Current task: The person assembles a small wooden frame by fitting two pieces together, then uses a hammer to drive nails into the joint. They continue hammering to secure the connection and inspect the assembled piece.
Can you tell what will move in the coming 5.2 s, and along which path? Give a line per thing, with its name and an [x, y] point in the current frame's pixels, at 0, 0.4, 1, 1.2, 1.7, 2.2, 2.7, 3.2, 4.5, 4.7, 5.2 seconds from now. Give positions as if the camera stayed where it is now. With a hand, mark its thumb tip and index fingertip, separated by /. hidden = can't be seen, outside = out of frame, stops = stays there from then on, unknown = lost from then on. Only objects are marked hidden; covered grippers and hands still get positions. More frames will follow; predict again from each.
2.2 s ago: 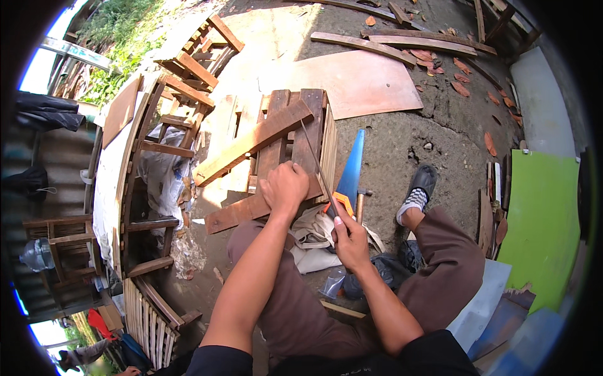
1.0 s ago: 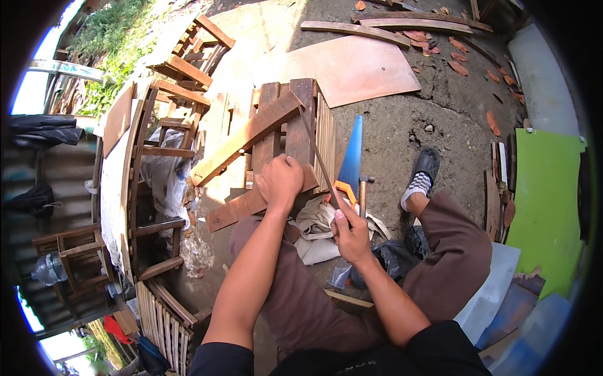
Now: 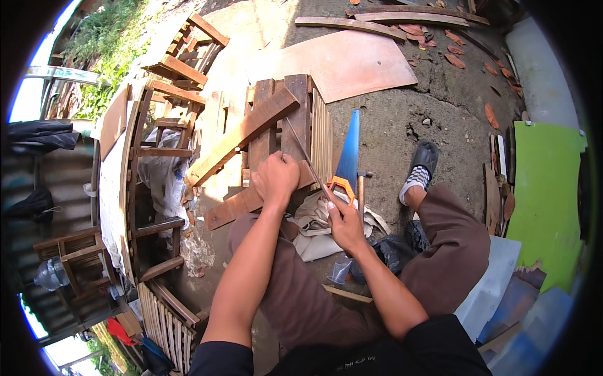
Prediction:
short dark wooden plank: [258, 196] [258, 197] [259, 198] [259, 198] [262, 196] [289, 181] [283, 212] [303, 228] [267, 183] [253, 194] [275, 183]
machete with wooden handle: [318, 180] [320, 168] [315, 171] [324, 172] [317, 168] [307, 155] [338, 176] [330, 190] [391, 182] [389, 185] [341, 189]
left hand: [285, 156]/[283, 161] [285, 157]/[283, 161] [284, 159]/[283, 166] [285, 160]/[283, 167] [285, 159]/[282, 166] [284, 165]/[291, 171] [265, 201]/[286, 193] [264, 168]/[293, 159] [275, 173]/[265, 145] [287, 190]/[280, 166] [295, 191]/[272, 158]
right hand: [331, 206]/[327, 187] [329, 204]/[325, 186] [324, 198]/[322, 181] [315, 193]/[318, 180] [300, 177]/[307, 166] [296, 197]/[302, 173] [300, 225]/[316, 187] [297, 239]/[308, 198] [389, 173]/[373, 164] [398, 181]/[379, 165] [342, 200]/[345, 175]

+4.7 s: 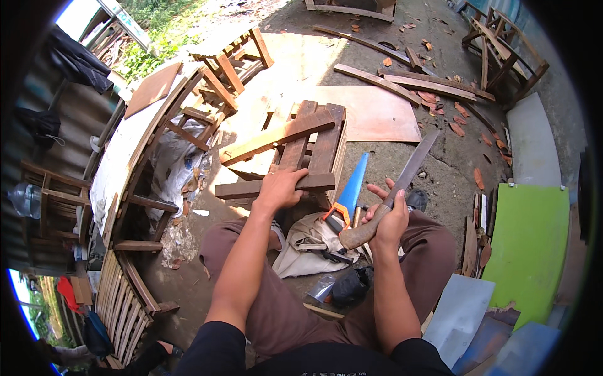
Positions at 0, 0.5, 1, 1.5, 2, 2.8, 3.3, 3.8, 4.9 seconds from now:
short dark wooden plank: [274, 186] [295, 183] [293, 187] [288, 183] stops
machete with wooden handle: [393, 195] [352, 197] [358, 201] [356, 199] [341, 194] [336, 183] [338, 180] [335, 180] [341, 179]
left hand: [305, 190]/[304, 170] [311, 194]/[299, 162] [300, 196]/[294, 159] [298, 191]/[308, 153] [314, 174]/[308, 158] [309, 163]/[300, 169] stops
right hand: [401, 190]/[387, 181] [352, 205]/[356, 188] [356, 203]/[358, 187] [352, 205]/[357, 187] [334, 205]/[345, 185] [337, 196]/[334, 185] [339, 194]/[338, 181] stops

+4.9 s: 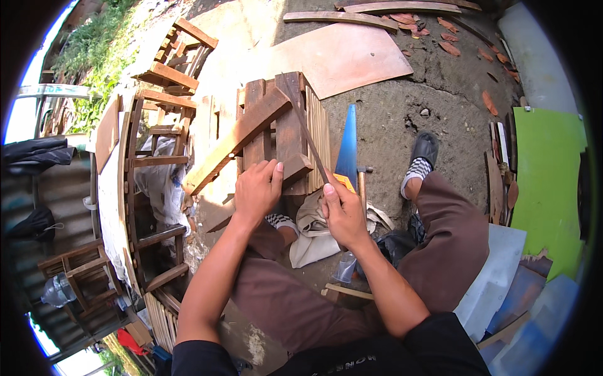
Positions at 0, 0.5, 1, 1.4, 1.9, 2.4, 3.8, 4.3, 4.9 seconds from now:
machete with wooden handle: [321, 170] [315, 174] [317, 175] [318, 174] [319, 175] [322, 174] [316, 176] [321, 174] [365, 177]
right hand: [327, 188]/[321, 170] [322, 189]/[318, 172] [323, 189]/[318, 173] [323, 187]/[319, 169] [324, 188]/[320, 171] [323, 191]/[320, 176] [321, 191]/[318, 172] [322, 192]/[320, 175] [362, 188]/[368, 175]

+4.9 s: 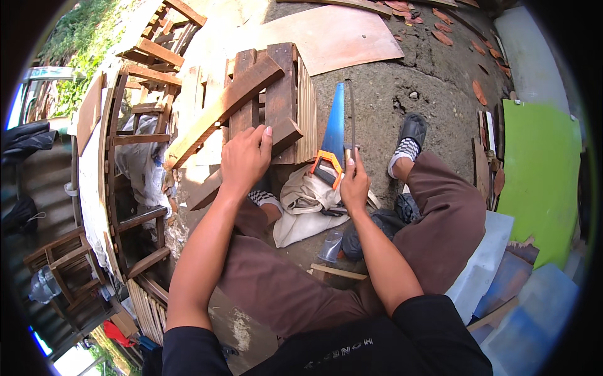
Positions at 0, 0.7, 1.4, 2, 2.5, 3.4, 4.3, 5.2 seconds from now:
short dark wooden plank: [244, 164] [242, 164] [248, 157] [268, 155] [274, 148] [276, 147] [280, 148] [290, 153]
machete with wooden handle: [353, 153] [364, 188] [351, 202] stops
claw hammer with wooden handle: [348, 165] [348, 165] [348, 165] [356, 173] [367, 174] [346, 178] [331, 175] [339, 166]
left hand: [270, 130]/[262, 139] [264, 128]/[261, 125] [260, 165]/[246, 146] [277, 164]/[264, 145] [290, 150]/[276, 123] [300, 146]/[296, 101] [302, 147]/[292, 102] [304, 148]/[291, 104]
right hand: [350, 164]/[356, 151] [357, 173]/[363, 167] [323, 117]/[324, 98] [350, 186]/[361, 182] [367, 177]/[366, 185] [352, 190]/[350, 187] [335, 184]/[341, 184] [335, 184]/[343, 182]

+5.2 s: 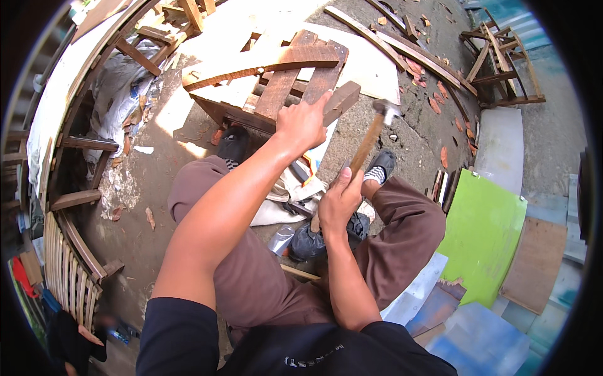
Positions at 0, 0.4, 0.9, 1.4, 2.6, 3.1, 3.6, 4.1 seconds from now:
short dark wooden plank: [303, 131] [302, 130] [300, 131] [288, 125] [304, 137] [308, 137] [314, 141] [307, 137]
claw hammer with wooden handle: [362, 153] [367, 153] [360, 176] [350, 169] [338, 157] [344, 152] [360, 150] [355, 153]
left hand: [320, 131]/[327, 92] [323, 132]/[326, 91] [318, 125]/[313, 89] [315, 121]/[308, 87] [324, 130]/[319, 90] stops
right hand: [343, 169]/[344, 172] [348, 168]/[348, 172] [349, 185]/[341, 192] [341, 185]/[331, 188] [335, 174]/[350, 154] [338, 170]/[353, 152] [347, 172]/[366, 153] [343, 169]/[356, 149]

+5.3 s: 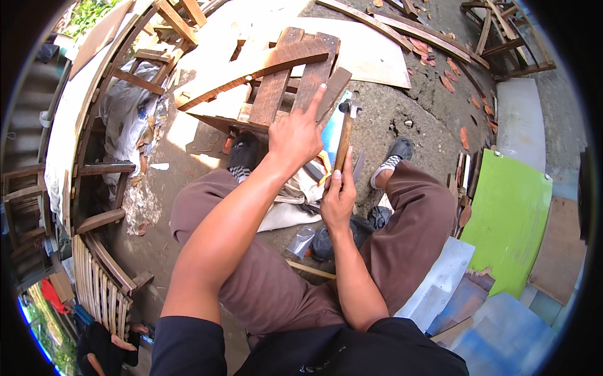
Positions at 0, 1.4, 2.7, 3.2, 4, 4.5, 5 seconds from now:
claw hammer with wooden handle: [342, 152] [334, 156] [332, 144] [334, 143] [337, 143] [341, 144] [344, 146]
left hand: [318, 130]/[320, 85] [314, 129]/[316, 84] [319, 118]/[317, 86] stops

